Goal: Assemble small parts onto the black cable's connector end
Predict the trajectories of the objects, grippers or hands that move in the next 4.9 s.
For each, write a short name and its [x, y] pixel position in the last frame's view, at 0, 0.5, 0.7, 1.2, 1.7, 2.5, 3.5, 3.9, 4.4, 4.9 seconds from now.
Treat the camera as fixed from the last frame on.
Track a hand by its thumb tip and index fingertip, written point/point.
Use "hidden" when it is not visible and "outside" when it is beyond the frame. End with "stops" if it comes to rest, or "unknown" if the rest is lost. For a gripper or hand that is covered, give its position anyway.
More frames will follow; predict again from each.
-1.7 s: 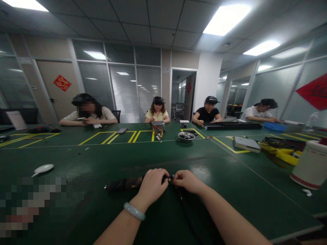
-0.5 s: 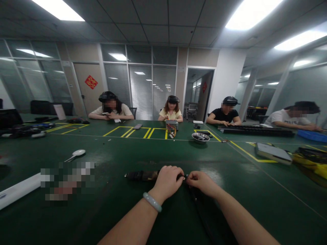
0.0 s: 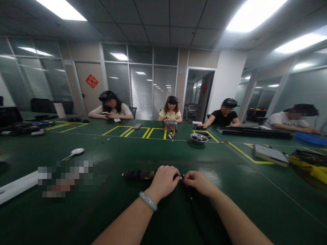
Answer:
left hand: [181, 177]/[180, 177] [180, 178]/[181, 176] [181, 179]/[180, 176] [180, 177]/[181, 176] [180, 176]/[181, 176] [180, 176]/[180, 177] [180, 176]/[180, 177] [181, 177]/[180, 177] [152, 154]/[147, 146] [109, 160]/[97, 160]

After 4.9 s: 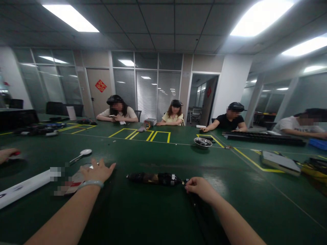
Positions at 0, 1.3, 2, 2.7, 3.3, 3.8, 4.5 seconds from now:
left hand: [115, 162]/[103, 162] [179, 185]/[180, 178] [179, 182]/[181, 181] [181, 184]/[181, 182] [180, 183]/[181, 184] [180, 184]/[182, 182] [184, 185]/[185, 185]
right hand: [187, 188]/[186, 189] [188, 186]/[188, 189] [187, 182]/[188, 182] [190, 187]/[188, 187] [186, 187]/[185, 186] [186, 185]/[186, 186] [188, 187]/[188, 189]

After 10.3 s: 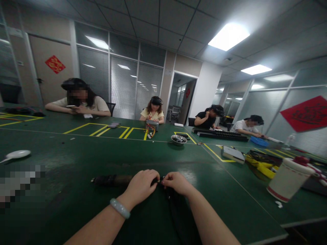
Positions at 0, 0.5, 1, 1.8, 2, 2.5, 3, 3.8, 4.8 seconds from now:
left hand: [157, 183]/[159, 181] [156, 183]/[159, 182] [157, 183]/[159, 181] [157, 183]/[158, 181] [157, 183]/[159, 181] [157, 183]/[158, 181] [157, 183]/[158, 181] [158, 183]/[158, 183] [159, 183]/[164, 170]
right hand: [163, 183]/[164, 185] [163, 183]/[163, 185] [163, 183]/[164, 185] [163, 183]/[163, 185] [163, 183]/[163, 185] [162, 183]/[164, 186] [162, 183]/[163, 186] [162, 183]/[163, 185] [163, 179]/[164, 176]

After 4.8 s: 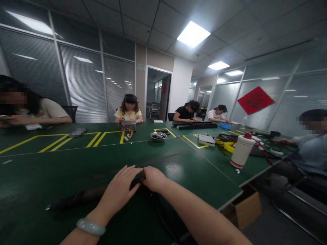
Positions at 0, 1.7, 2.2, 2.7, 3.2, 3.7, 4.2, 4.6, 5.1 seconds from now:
black cylindrical tool with cable: [102, 193] [221, 160] [205, 160] [186, 161] [85, 195] [82, 197] [82, 197] [87, 196] [88, 198]
left hand: [138, 184]/[142, 170] [138, 190]/[142, 181] [138, 189]/[143, 181] [139, 184]/[139, 166] [120, 172]/[119, 165] [125, 191]/[128, 184] [123, 191]/[125, 187] [127, 186]/[128, 183] [128, 190]/[129, 187]
right hand: [143, 179]/[144, 176] [227, 166]/[230, 165] unknown

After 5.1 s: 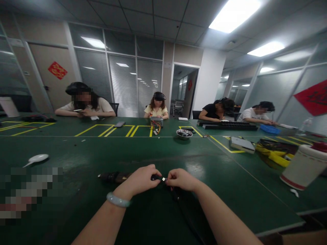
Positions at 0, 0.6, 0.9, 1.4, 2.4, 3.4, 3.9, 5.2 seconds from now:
black cylindrical tool with cable: [130, 178] [129, 179] [130, 177] [135, 177] [136, 174] [138, 171] stops
left hand: [160, 181]/[161, 178] [155, 186]/[156, 175] [159, 178]/[158, 169] [161, 175]/[162, 174] [162, 172]/[163, 171] [162, 166]/[163, 166] [161, 169]/[164, 168] [162, 169]/[165, 168]
right hand: [167, 184]/[169, 184] [168, 186]/[169, 185] [169, 180]/[171, 180] [169, 178]/[169, 179] [167, 172]/[167, 174] [166, 167]/[166, 168] [166, 171]/[166, 170] [168, 170]/[167, 171]

